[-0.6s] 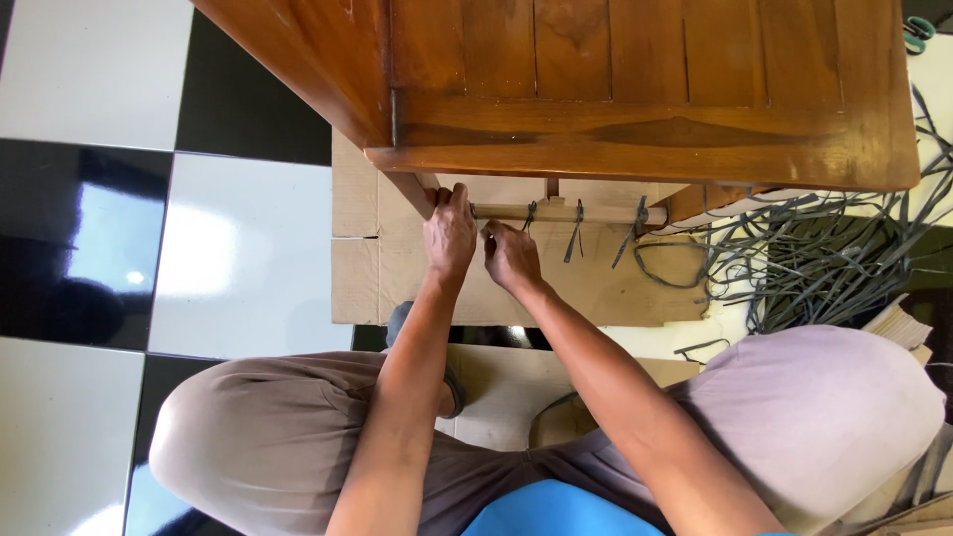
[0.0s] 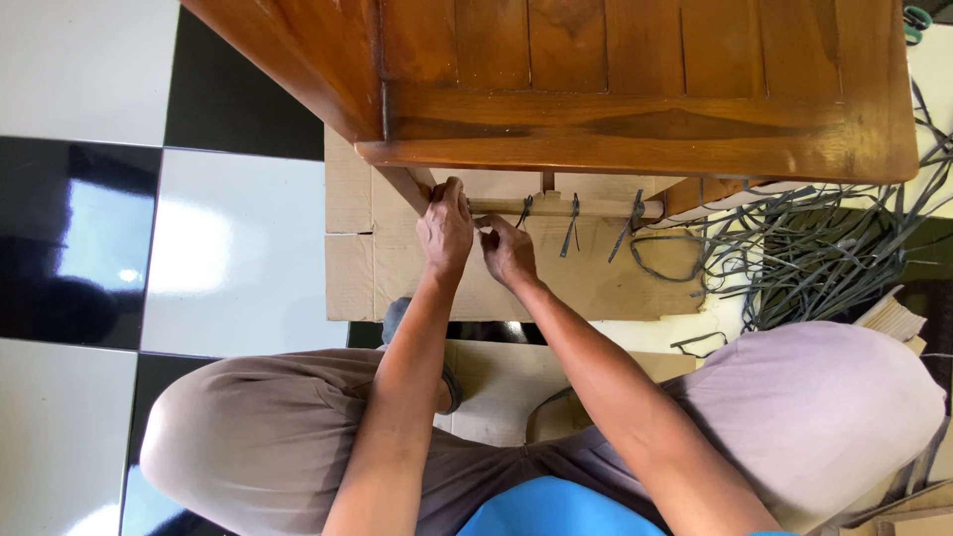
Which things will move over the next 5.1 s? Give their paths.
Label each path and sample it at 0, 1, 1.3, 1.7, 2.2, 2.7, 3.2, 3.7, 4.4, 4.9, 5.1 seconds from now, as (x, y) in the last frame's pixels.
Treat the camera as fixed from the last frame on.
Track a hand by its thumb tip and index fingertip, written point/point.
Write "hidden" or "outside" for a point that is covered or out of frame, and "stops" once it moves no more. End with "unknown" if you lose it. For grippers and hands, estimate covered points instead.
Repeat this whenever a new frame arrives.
right hand: (482, 237)/(477, 226) (476, 214)/(471, 201) (480, 207)/(477, 203) (481, 212)/(475, 204) (482, 202)/(484, 196) (480, 205)/(473, 197) (481, 205)/(478, 200) (479, 210)/(473, 202) (481, 213)/(475, 200) (477, 213)/(472, 204) (488, 211)/(479, 214)

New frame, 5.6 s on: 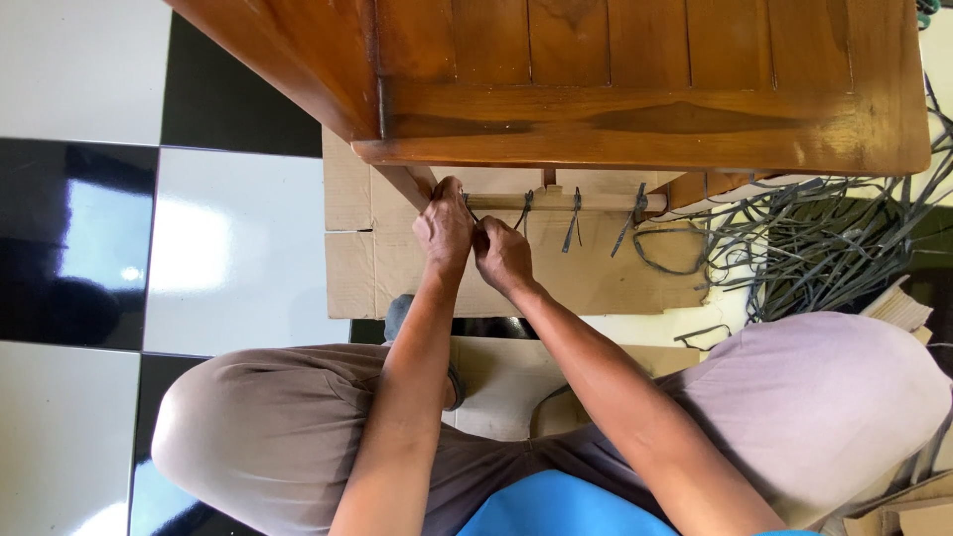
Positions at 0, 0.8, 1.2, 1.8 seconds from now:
left hand: (454, 195)/(461, 190) (454, 210)/(461, 180) (439, 202)/(447, 193) (350, 148)/(354, 114)
right hand: (478, 240)/(477, 234) (485, 269)/(482, 268) (496, 236)/(494, 235) (625, 154)/(696, 146)

